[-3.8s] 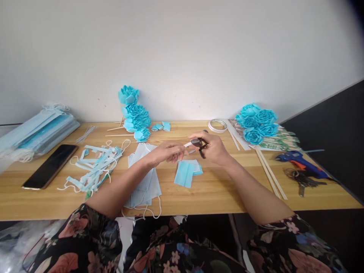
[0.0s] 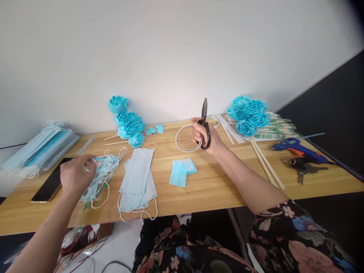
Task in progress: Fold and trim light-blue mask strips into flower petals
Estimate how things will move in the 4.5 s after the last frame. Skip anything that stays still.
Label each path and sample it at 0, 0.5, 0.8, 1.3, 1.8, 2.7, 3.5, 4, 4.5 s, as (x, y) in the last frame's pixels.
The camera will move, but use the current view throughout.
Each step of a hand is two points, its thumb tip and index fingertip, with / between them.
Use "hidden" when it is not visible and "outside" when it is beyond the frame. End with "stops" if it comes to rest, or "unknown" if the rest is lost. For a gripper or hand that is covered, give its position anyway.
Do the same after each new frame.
white tape roll: (189, 139) (188, 140) (186, 145) (181, 133) (183, 143) (182, 144) (181, 143) (182, 141) (174, 130)
black scissors: (204, 124) (202, 125) (199, 128) (201, 126) (195, 135) (195, 133) (198, 131) (199, 129) hidden
right hand: (193, 124)/(191, 122) (192, 125)/(190, 123) (189, 130)/(186, 128) (192, 126)/(189, 122) (183, 139)/(185, 137) (182, 136)/(184, 133) (186, 134)/(187, 132) (186, 131)/(187, 128) unknown

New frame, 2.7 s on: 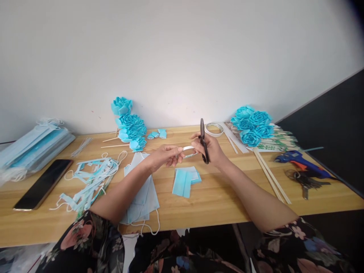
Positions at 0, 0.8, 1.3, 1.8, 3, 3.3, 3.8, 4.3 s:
white tape roll: (188, 152) (188, 151) (189, 149) (180, 137) (172, 134) (176, 135) (182, 138) (181, 137)
black scissors: (203, 141) (206, 140) (207, 137) hidden (194, 155) stops
left hand: (184, 148)/(183, 158) (182, 151)/(181, 163) (181, 151)/(185, 153) (174, 140)/(177, 146) (168, 140)/(175, 141) (172, 145)/(178, 145) (180, 153)/(182, 149) (181, 150)/(181, 150)

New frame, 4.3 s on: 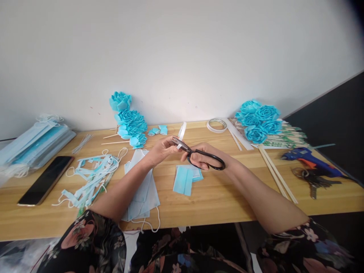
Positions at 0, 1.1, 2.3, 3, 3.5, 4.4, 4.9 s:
left hand: (181, 148)/(182, 147) (171, 135)/(174, 144) (175, 140)/(178, 146) (180, 142)/(180, 147) (178, 140)/(178, 146) (173, 135)/(177, 144) (174, 137)/(180, 145)
right hand: (189, 156)/(183, 163) (204, 149)/(182, 157) (197, 142)/(181, 156) (191, 146)/(183, 158) (186, 156)/(182, 164) (193, 151)/(186, 163) (191, 150)/(182, 159)

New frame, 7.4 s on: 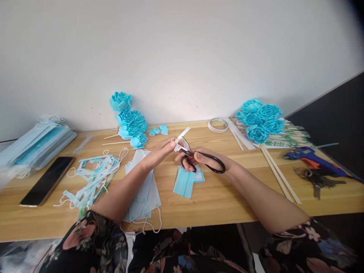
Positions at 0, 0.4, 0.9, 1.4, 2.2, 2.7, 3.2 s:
black scissors: (195, 155) (195, 155) (195, 155) (193, 154) (193, 154) (199, 156) (221, 117)
left hand: (176, 142)/(182, 149) (180, 149)/(185, 151) (182, 152)/(184, 148) (182, 150)/(183, 150) (180, 150)/(180, 149) (184, 144)/(184, 144) unknown
right hand: (196, 154)/(179, 163) (196, 152)/(187, 169) (199, 149)/(185, 168) (195, 148)/(182, 164) (194, 149)/(179, 162) (190, 162)/(181, 156) (225, 117)/(216, 112)

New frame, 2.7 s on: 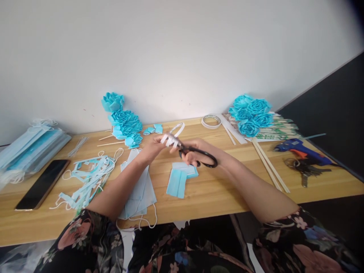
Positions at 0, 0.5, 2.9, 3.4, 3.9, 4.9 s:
white tape roll: (177, 131) hidden (224, 156) stops
black scissors: (191, 152) (214, 114) (204, 144) stops
light-blue mask piece: (176, 184) (176, 184) (176, 183) (177, 181) (176, 176) (172, 161)
right hand: (181, 157)/(174, 152) (215, 112)/(206, 108) (174, 175)/(182, 167) (176, 172)/(176, 172) (175, 165)/(171, 167) (176, 152)/(171, 148)

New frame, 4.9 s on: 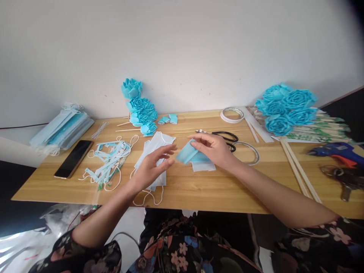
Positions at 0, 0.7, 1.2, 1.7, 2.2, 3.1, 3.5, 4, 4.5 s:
light-blue mask piece: (187, 152) (183, 130) (188, 131) (187, 135) (191, 134) (191, 125) (179, 131) stops
left hand: (173, 160)/(177, 147) (188, 128)/(190, 132) (185, 128)/(189, 137) (186, 130)/(184, 140) unknown
right hand: (191, 144)/(187, 140) (192, 128)/(187, 123) (194, 126)/(195, 131) (193, 128)/(191, 131) (195, 127)/(198, 132) (195, 127)/(196, 128) (190, 137)/(184, 133) (193, 134)/(188, 130) (192, 134)/(191, 134)

